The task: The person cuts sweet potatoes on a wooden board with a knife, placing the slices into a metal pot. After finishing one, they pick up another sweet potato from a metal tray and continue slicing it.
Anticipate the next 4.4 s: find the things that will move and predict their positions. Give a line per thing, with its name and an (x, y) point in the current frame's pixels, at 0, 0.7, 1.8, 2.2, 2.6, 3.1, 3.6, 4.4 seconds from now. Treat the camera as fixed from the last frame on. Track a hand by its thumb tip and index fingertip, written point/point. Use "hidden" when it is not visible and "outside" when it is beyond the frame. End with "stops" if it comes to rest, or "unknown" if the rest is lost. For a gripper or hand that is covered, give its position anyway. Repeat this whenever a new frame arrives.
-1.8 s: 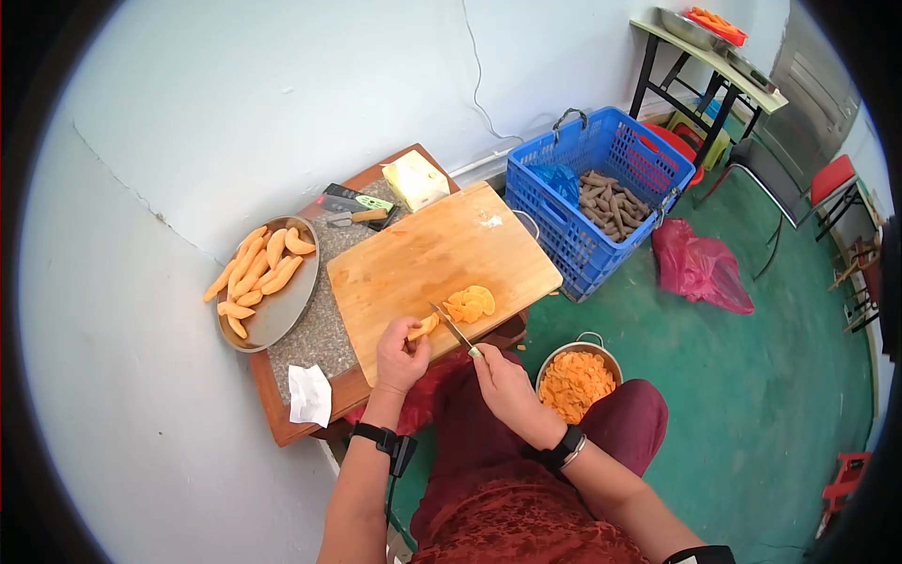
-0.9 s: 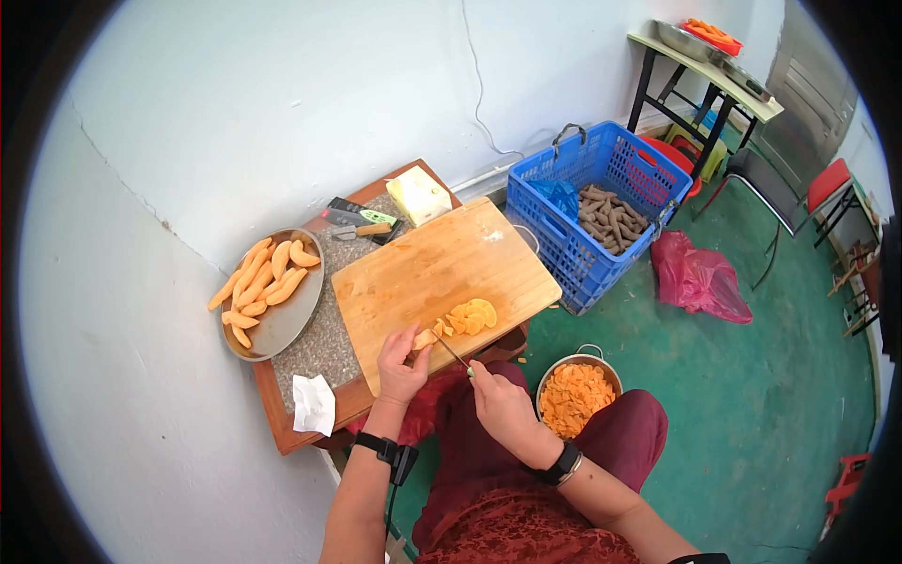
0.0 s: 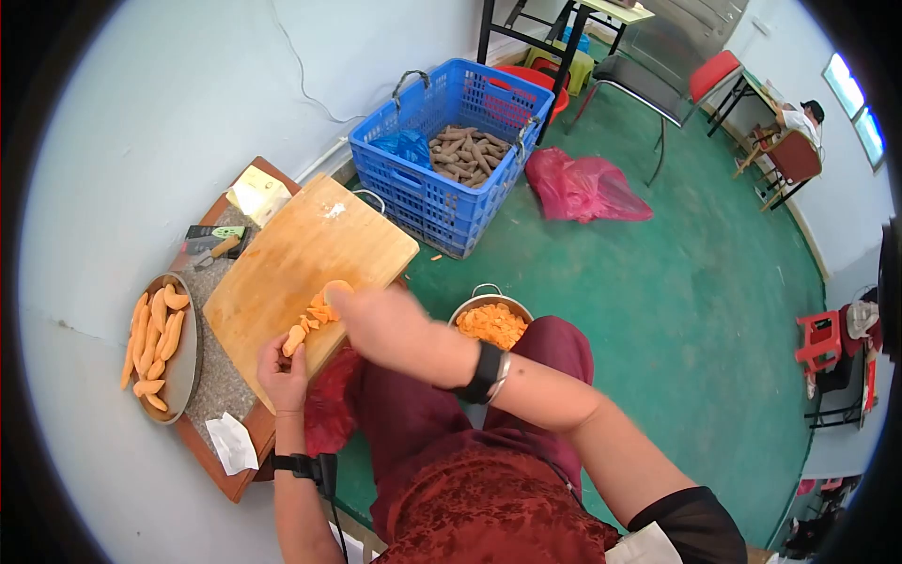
kitchen knife with green handle: hidden (342, 302) (326, 358) (326, 355) (318, 347) (324, 342) (320, 354) (309, 332)
right hand: (354, 313)/(348, 297) (367, 324)/(352, 298) (371, 386)/(344, 356) (374, 383)/(346, 355) (359, 375)/(335, 348) (351, 365)/(337, 340) (364, 382)/(340, 355) (335, 350)/(325, 332)

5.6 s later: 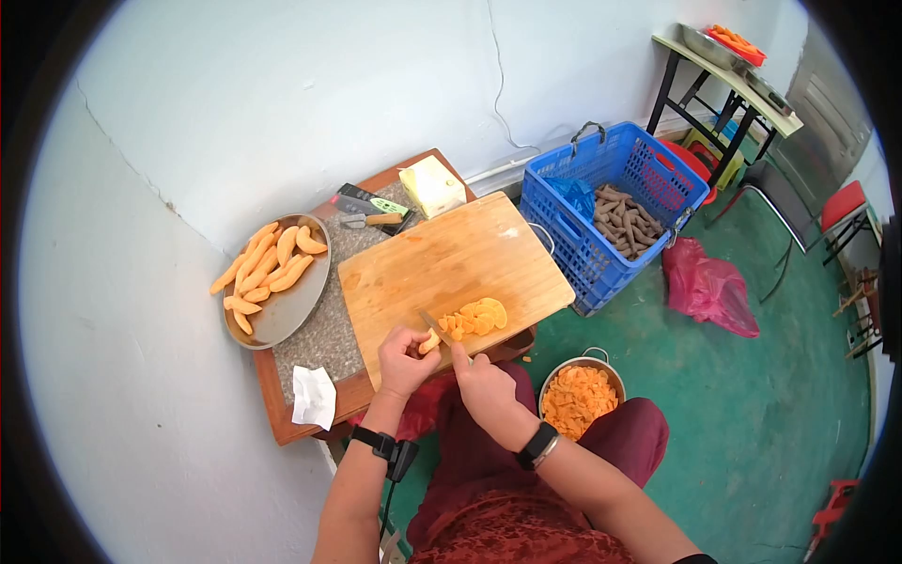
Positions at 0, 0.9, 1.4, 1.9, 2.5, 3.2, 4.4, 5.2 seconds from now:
kitchen knife with green handle: (444, 336) (458, 355) (445, 338) (455, 338) (457, 352) (448, 342) (454, 352) (446, 339)
right hand: (469, 373)/(462, 344) (481, 392)/(474, 361) (468, 376)/(464, 346) (471, 364)/(473, 354) (482, 386)/(478, 362) (464, 368)/(463, 353) (470, 378)/(480, 382) (457, 362)/(468, 368)

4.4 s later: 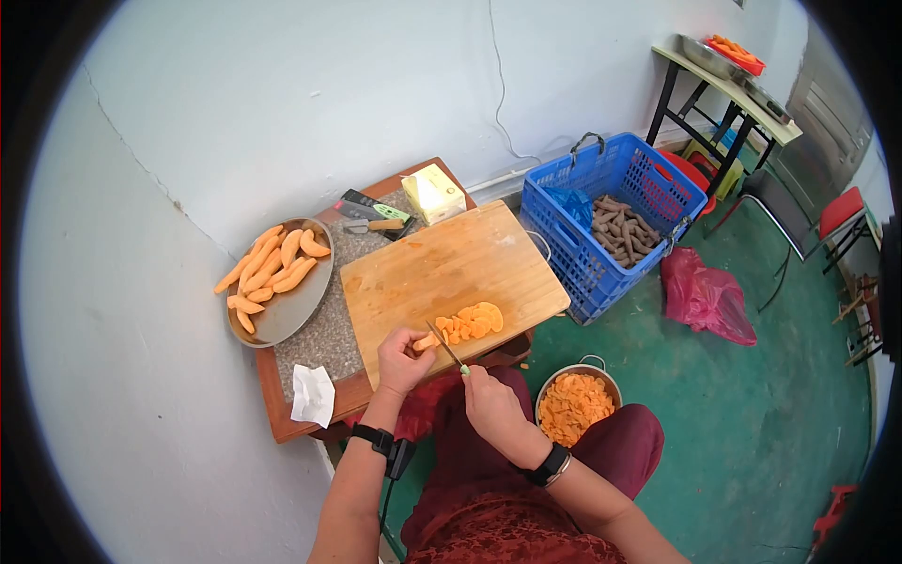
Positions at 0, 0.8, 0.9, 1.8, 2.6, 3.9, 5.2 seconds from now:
kitchen knife with green handle: (451, 352) (444, 341) (443, 338) (445, 345) (441, 340) (443, 347) (535, 328)
left hand: (429, 347)/(423, 339) (433, 346)/(425, 338) (432, 345)/(424, 338) (430, 346)/(423, 339) (432, 345)/(425, 339) (430, 346)/(422, 341) (471, 348)/(458, 317)
right hand: (465, 378)/(475, 383) (454, 363)/(465, 370) (456, 362)/(467, 368) (458, 372)/(471, 379) (453, 364)/(464, 368) (454, 371)/(467, 377) (538, 358)/(534, 370)

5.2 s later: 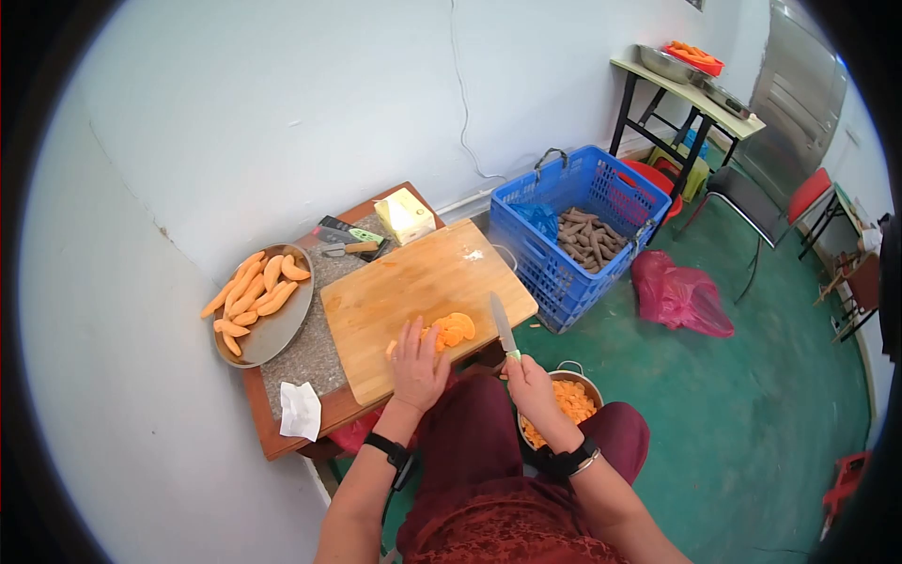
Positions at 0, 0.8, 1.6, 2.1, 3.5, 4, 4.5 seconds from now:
kitchen knife with green handle: (505, 331) (565, 350) (613, 363) (624, 373) (637, 371) (665, 374) (666, 374)
bunch of sweet potato slices: (450, 331) (464, 323) (541, 349) hidden hidden hidden hidden
left hand: (446, 355)/(431, 326) (472, 320)/(466, 314) (564, 351)/(558, 345) (571, 366)/(573, 366) (465, 315)/(460, 309) (460, 311)/(455, 304) (553, 366)/(555, 365)
right hand: (510, 359)/(507, 372) (564, 383)/(559, 394) (608, 393)/(598, 402) (618, 404)/(608, 415) (628, 402)/(620, 414) (656, 405)/(643, 416) (655, 406)/(644, 416)

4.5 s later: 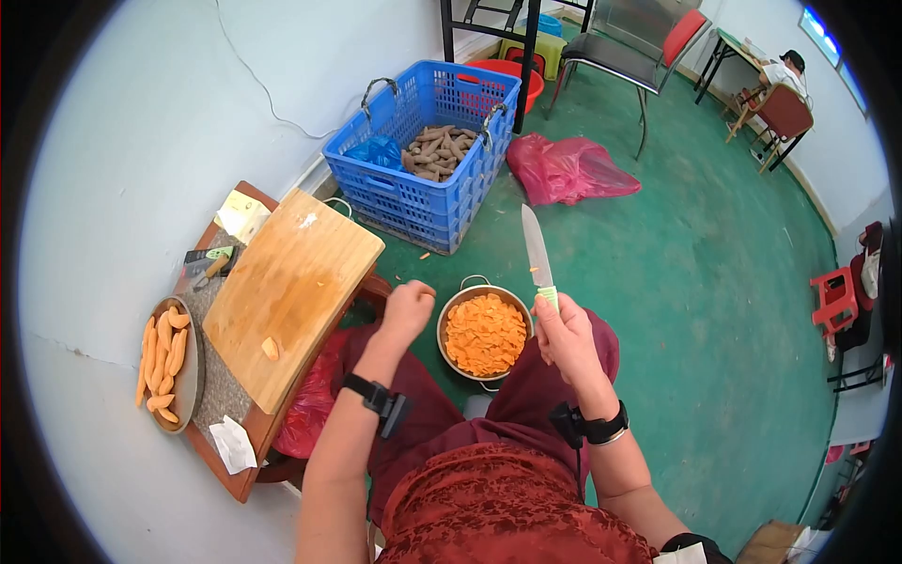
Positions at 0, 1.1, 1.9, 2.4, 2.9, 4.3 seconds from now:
kitchen knife with green handle: (538, 257) (404, 301) (345, 324) (313, 333) (311, 334) (302, 328)
peeled sweet potato piece: (269, 348) hidden (285, 328) stops
left hand: (424, 295)/(430, 292) (277, 329)/(260, 317) (292, 331)/(283, 317) (295, 327)/(289, 325) stops
right hand: (540, 298)/(534, 314) (431, 325)/(426, 318) (371, 341)/(370, 329) (338, 349)/(333, 334) (335, 353)/(330, 335) (328, 350)/(324, 333)

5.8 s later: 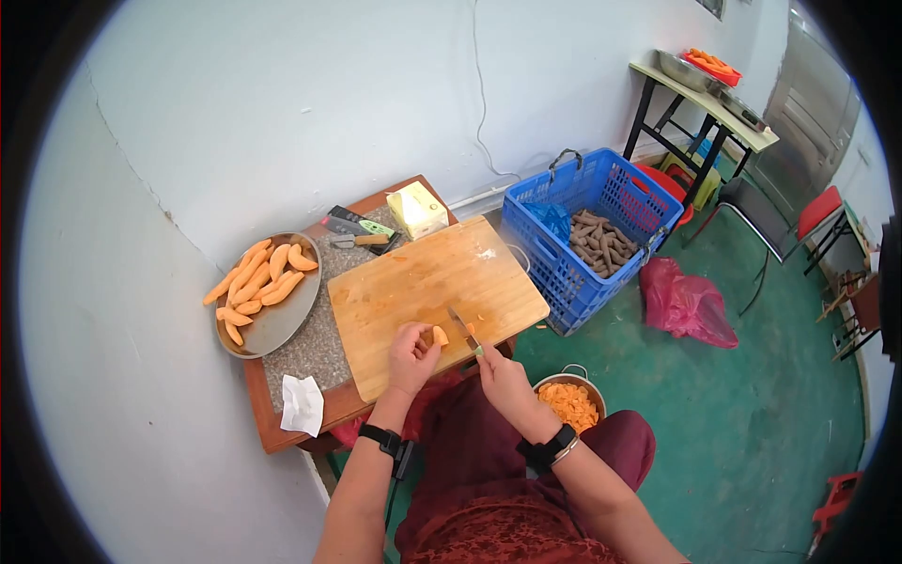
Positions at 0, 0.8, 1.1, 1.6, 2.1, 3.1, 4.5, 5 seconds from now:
kitchen knife with green handle: (468, 336) (454, 344) (452, 343) (444, 332) (448, 344) (453, 333) (444, 334) (447, 337)
right hand: (481, 357)/(484, 354) (466, 373)/(471, 354) (467, 375)/(469, 354) (462, 368)/(461, 344) (468, 377)/(466, 353) (468, 362)/(469, 342) (458, 369)/(460, 347) (459, 374)/(464, 348)

